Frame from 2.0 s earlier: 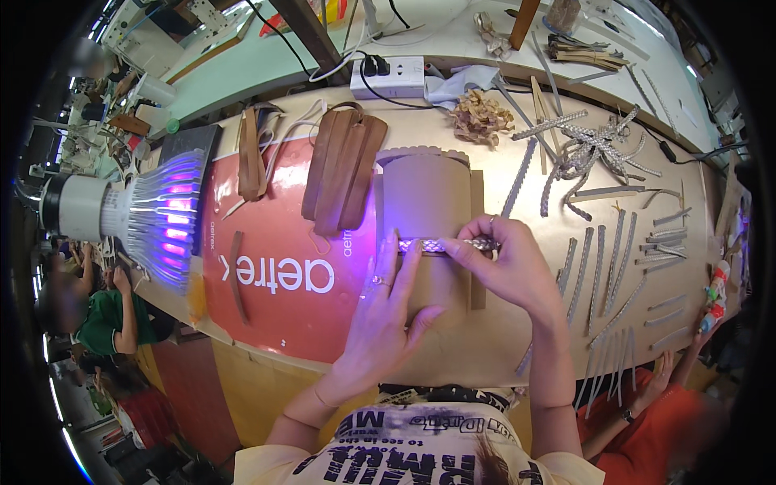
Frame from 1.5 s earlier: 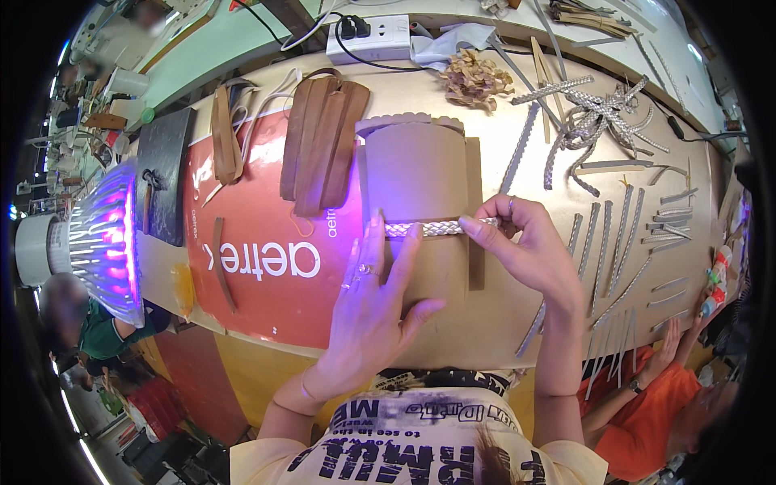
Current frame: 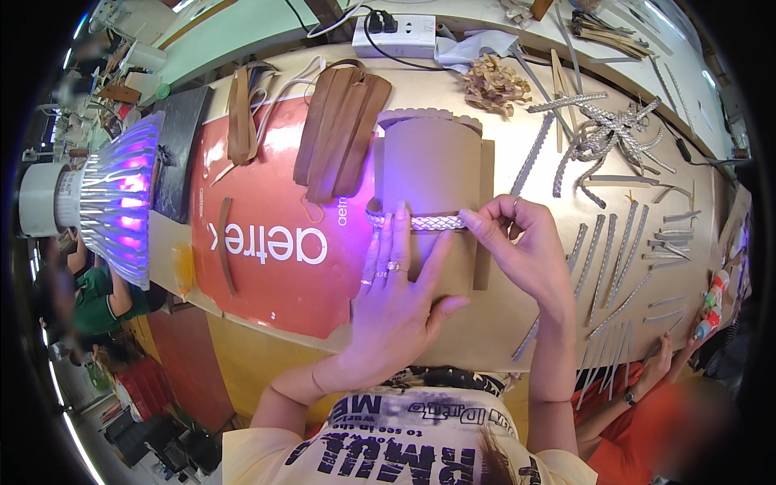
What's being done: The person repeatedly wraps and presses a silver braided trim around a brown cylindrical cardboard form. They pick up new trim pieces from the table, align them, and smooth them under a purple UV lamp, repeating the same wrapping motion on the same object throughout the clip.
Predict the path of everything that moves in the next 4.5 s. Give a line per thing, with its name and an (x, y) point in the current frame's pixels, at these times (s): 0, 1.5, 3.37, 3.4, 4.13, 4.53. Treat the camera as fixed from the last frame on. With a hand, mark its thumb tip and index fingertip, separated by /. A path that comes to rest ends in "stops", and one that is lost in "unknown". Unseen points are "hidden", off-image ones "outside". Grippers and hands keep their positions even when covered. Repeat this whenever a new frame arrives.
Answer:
silver braid on brown backing strip: (430, 222) (426, 225) (418, 242) (430, 228) (440, 208) (434, 214)
left hand: (461, 299)/(444, 232) (479, 302)/(448, 226) (355, 211)/(356, 185) (356, 211)/(354, 183) (433, 265)/(414, 186) (423, 268)/(406, 190)
right hand: (465, 216)/(477, 232) (463, 223)/(474, 234) (470, 284)/(478, 281) (489, 273)/(496, 270) (419, 257)/(446, 190) (443, 266)/(488, 210)

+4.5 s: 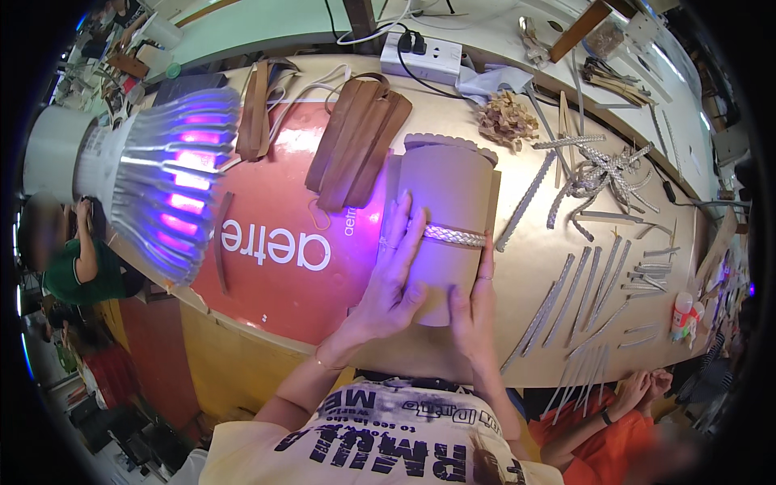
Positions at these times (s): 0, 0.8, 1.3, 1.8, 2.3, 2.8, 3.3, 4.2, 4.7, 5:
silver braid on brown backing strip: (441, 234) (343, 219) (227, 236) (217, 227) stops
silver braided trim: (547, 303) (547, 303) (547, 303) (551, 312) (564, 320) (584, 326) (629, 357) (624, 344) (618, 341) (601, 353)
brown leather strip: hidden hidden hidden hidden hidden hidden hidden hidden (331, 108) (276, 189)
left hand: (433, 283)/(420, 209) (297, 257)/(295, 245) (233, 252)/(214, 242) (339, 246)/(328, 223) (395, 99)/(394, 89) (401, 108)/(402, 100) (385, 108)/(397, 93) (401, 105)/(396, 94) (325, 105)/(334, 82) (224, 205)/(216, 169)
right hand: (446, 283)/(488, 234) (503, 273)/(518, 247) (581, 306)/(582, 307) (558, 269)/(568, 262) (580, 271)/(582, 264) (603, 288)/(605, 275) (609, 314)/(614, 298) (599, 326)/(593, 309) (593, 324)/(587, 308) (578, 324)/(579, 304)

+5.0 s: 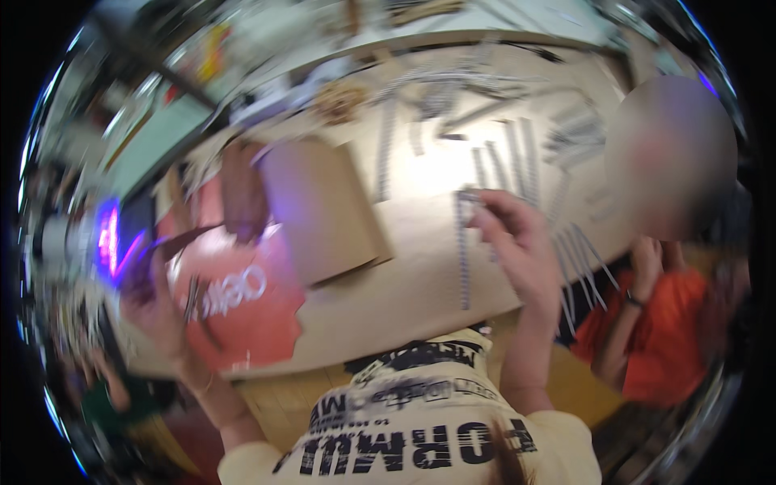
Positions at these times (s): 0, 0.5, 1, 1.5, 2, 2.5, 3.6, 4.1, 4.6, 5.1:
silver braided trim: (475, 212) (459, 243) (412, 223) (315, 222) (301, 224) (289, 177) (303, 211) (299, 226) stops
brown leather strip: (182, 238) (337, 215) (315, 223) (302, 224) (297, 233) (268, 231) (318, 219) (297, 219) hidden hidden
left hand: (156, 259)/(145, 239) (288, 208)/(271, 187) (285, 237)/(268, 217) (288, 240)/(271, 217) (291, 241)/(278, 217) (225, 247)/(251, 211) (302, 229)/(289, 218) (294, 233)/(286, 217) stops
right hand: (477, 213)/(471, 196) (455, 220)/(441, 217) (408, 221)/(399, 210) (323, 223)/(311, 192) (303, 226)/(294, 189) (271, 118)/(296, 73) (313, 201)/(317, 198) (304, 223)/(305, 216) (298, 221)/(303, 216) (298, 219)/(304, 214)

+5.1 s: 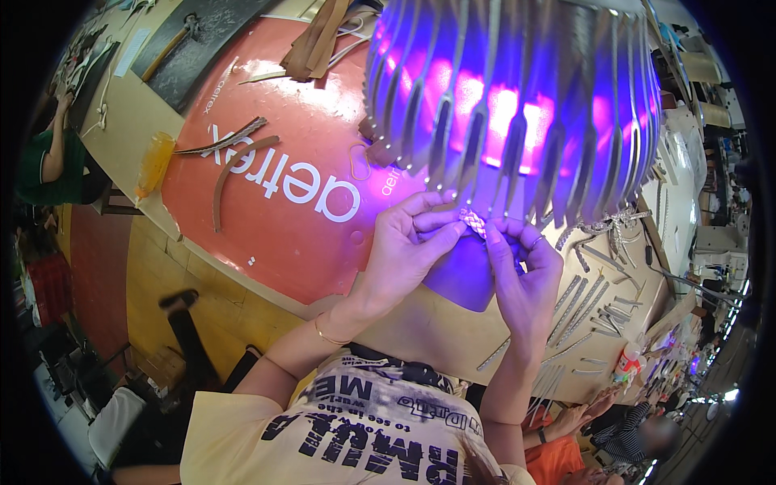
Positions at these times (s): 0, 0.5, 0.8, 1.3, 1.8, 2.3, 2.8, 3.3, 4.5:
silver braided trim: (478, 226) (477, 228) (474, 226) (481, 229) (481, 229) (485, 233) (494, 244) (488, 244) (489, 256)
left hand: (458, 226)/(456, 193) (452, 218)/(451, 184) (452, 205)/(441, 190) (449, 212)/(438, 204) (452, 212)/(439, 209) (455, 255)/(479, 220) (446, 251)/(474, 220) (441, 249)/(469, 219) (455, 290)/(471, 231)
right hand: (492, 229)/(489, 222) (490, 227)/(487, 222) (486, 229)/(499, 218) (491, 233)/(518, 222) (493, 233)/(523, 217) (494, 238)/(517, 224) (513, 253)/(513, 265) (503, 253)/(501, 262) (509, 261)/(511, 272)

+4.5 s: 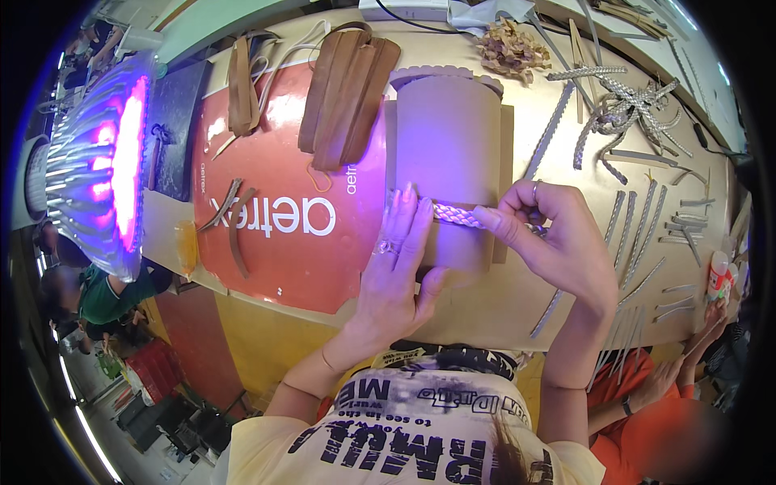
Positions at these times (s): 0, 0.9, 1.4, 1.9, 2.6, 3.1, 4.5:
silver braided trim: (461, 217) (457, 214) (455, 220) (451, 219) (450, 218) (447, 221) (438, 223)
brown leather strip: (453, 205) (445, 204) (445, 208) (445, 209) (445, 207) (442, 212) (430, 216)
left hand: (444, 265)/(424, 199) (442, 267)/(450, 211) (457, 289)/(454, 224) (467, 294)/(461, 231) (474, 293)/(461, 226) (473, 299)/(462, 228) (475, 291)/(459, 223)
right hand: (480, 216)/(502, 224) (481, 206)/(497, 225) (479, 220)/(494, 236) (485, 214)/(499, 230) (493, 218)/(508, 230) (489, 215)/(496, 228) (485, 211)/(486, 223)

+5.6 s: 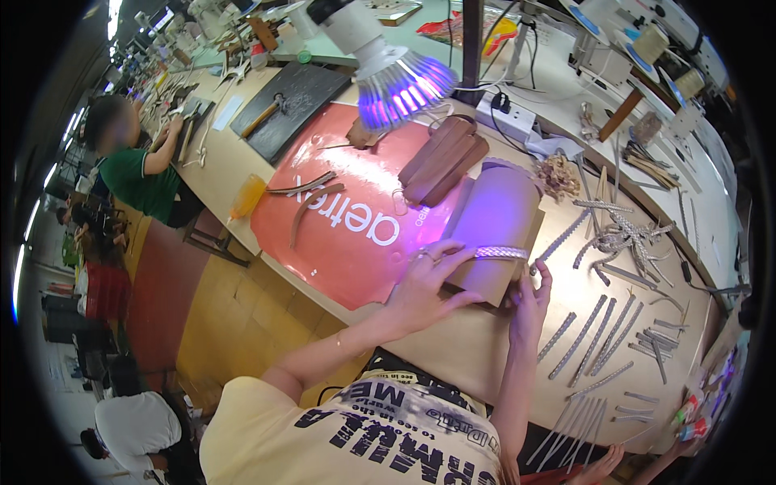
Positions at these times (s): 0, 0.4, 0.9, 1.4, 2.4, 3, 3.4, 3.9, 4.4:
silver braid on brown backing strip: (303, 187) (303, 187) (303, 187) (306, 179) (314, 198) stops
silver braided trim: (491, 252) (413, 233) (322, 197) (310, 202) hidden hidden hidden hidden hidden
brown leather strip: (491, 257) (421, 236) (321, 198) (316, 205) stops
brown leather strip: hidden hidden hidden hidden hidden hidden hidden (444, 295) (489, 241)
left hand: (477, 293)/(474, 247) (389, 254)/(389, 241) (310, 222)/(305, 212) (288, 187)/(286, 177) (322, 213)/(313, 202) (479, 142)/(482, 135) (480, 147)/(483, 140) (430, 282)/(440, 270) (462, 215)/(458, 197)
right hand: (525, 264)/(533, 259) (552, 294)/(555, 286) (545, 292)/(549, 286) (551, 293)/(554, 288) (549, 303)/(551, 298) (560, 297)/(560, 295) (557, 297)/(557, 295) (495, 315)/(523, 260) (570, 306)/(574, 306)

